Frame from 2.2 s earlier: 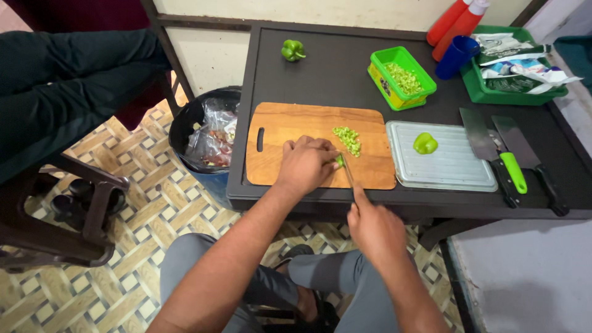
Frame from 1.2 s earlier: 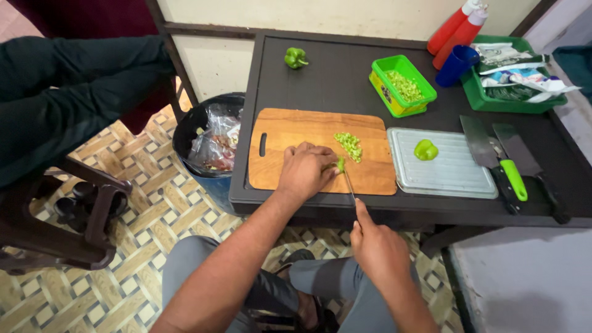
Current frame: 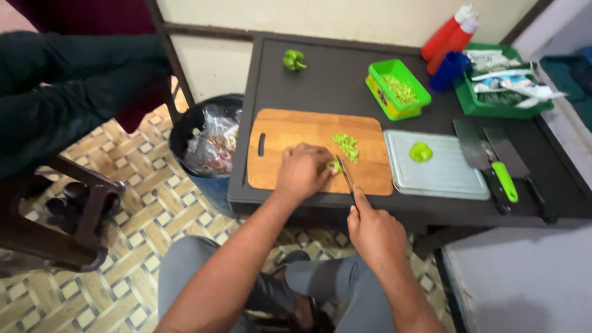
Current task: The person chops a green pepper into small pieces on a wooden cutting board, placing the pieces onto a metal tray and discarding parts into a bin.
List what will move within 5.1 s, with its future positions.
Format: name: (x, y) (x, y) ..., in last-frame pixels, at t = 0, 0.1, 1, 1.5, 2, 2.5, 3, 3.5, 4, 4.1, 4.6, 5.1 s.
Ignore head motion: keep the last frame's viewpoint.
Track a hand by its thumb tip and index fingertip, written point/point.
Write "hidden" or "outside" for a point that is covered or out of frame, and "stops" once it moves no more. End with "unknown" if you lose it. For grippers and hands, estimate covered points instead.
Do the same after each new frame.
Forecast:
small black-handled knife: (350, 183) (346, 180) (349, 198) (350, 193) (355, 201) (381, 192) (357, 183) (360, 188) (355, 186) (355, 180) (360, 192) (346, 171)
left hand: (332, 173)/(330, 162) (333, 172)/(330, 161) (335, 176)/(332, 161) (326, 167)/(325, 157) (324, 150)/(334, 138) (336, 165)/(338, 160) (341, 165)/(342, 161) (343, 165)/(341, 157) (341, 166)/(341, 161) stops
right hand: (353, 210)/(356, 188) (349, 207)/(352, 187) (354, 232)/(356, 205) (350, 214)/(350, 189) (362, 231)/(363, 205) (382, 218)/(390, 197) (358, 213)/(363, 187) (368, 223)/(369, 195) (360, 211)/(366, 193) (358, 206)/(362, 187) (365, 220)/(368, 198) (347, 196)/(354, 178)

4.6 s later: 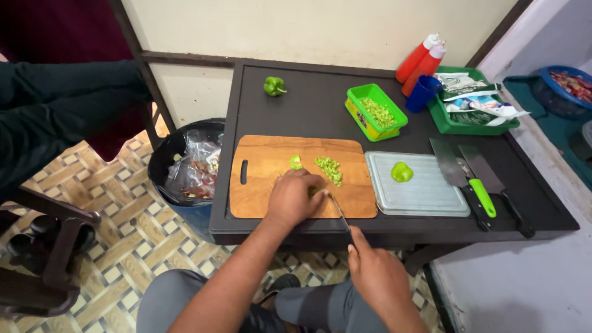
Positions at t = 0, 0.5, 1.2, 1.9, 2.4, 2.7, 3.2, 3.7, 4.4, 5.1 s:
small black-handled knife: (344, 220) (330, 199) (339, 216) (345, 218) (335, 215) (347, 225) (329, 206) (341, 218) (339, 225) (328, 209)
right hand: (351, 250)/(353, 227) (332, 225)/(338, 206) (344, 241)/(347, 221) (350, 245)/(356, 224) (338, 245)/(342, 222) (352, 253)/(355, 230) (330, 230)/(335, 213) (347, 249)/(350, 226) (344, 256)/(346, 233) (331, 230)/(336, 211)

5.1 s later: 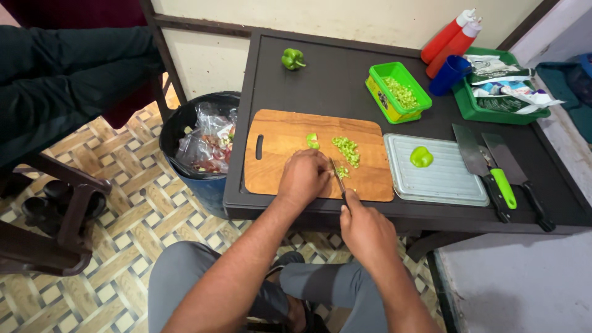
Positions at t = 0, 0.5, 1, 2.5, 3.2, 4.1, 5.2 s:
small black-handled knife: (341, 187) (344, 195) (352, 197) (385, 176) (394, 174) (356, 188) (346, 196)
small green pepper piece: (313, 141) (313, 141) (313, 141) (318, 150) (325, 166) (327, 167) (330, 171)
left hand: (331, 173)/(326, 171) (328, 171)/(325, 167) (324, 169)/(323, 167) (314, 164)/(321, 155) (319, 170)/(329, 159) (325, 169)/(327, 158) (329, 175)/(329, 167)
right hand: (344, 207)/(349, 189) (347, 220)/(353, 199) (363, 236)/(363, 208) (402, 190)/(400, 178) (401, 187)/(403, 178) (359, 206)/(367, 193) (351, 228)/(353, 205)

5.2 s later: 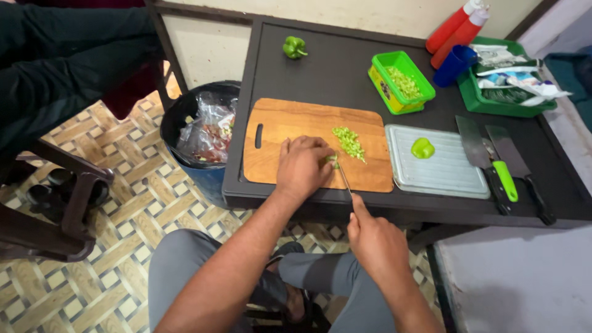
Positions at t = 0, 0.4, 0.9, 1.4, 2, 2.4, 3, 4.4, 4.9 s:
small black-handled knife: (348, 187) (345, 178) (348, 190) (338, 173) (345, 181) (340, 178) (342, 180) (366, 192) (367, 184)
right hand: (352, 218)/(355, 196) (349, 200)/(353, 179) (357, 225)/(358, 200) (342, 193)/(345, 176) (352, 209)/(353, 188) (343, 199)/(347, 180) (347, 204)/(348, 183) (370, 216)/(375, 197) (369, 207)/(375, 190)

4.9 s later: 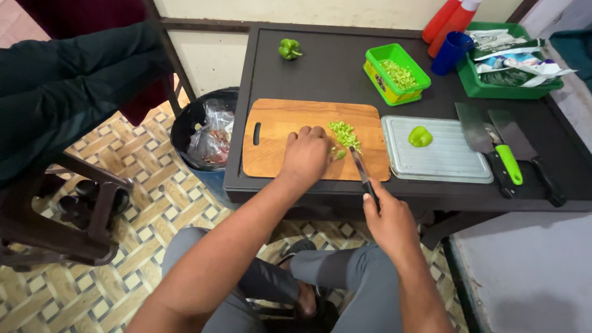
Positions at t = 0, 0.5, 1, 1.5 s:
small black-handled knife: (364, 176) (360, 177) (352, 171) (358, 183)
right hand: (366, 198)/(372, 181) (362, 196)/(367, 178) (355, 193)/(359, 175) (366, 209)/(368, 189)

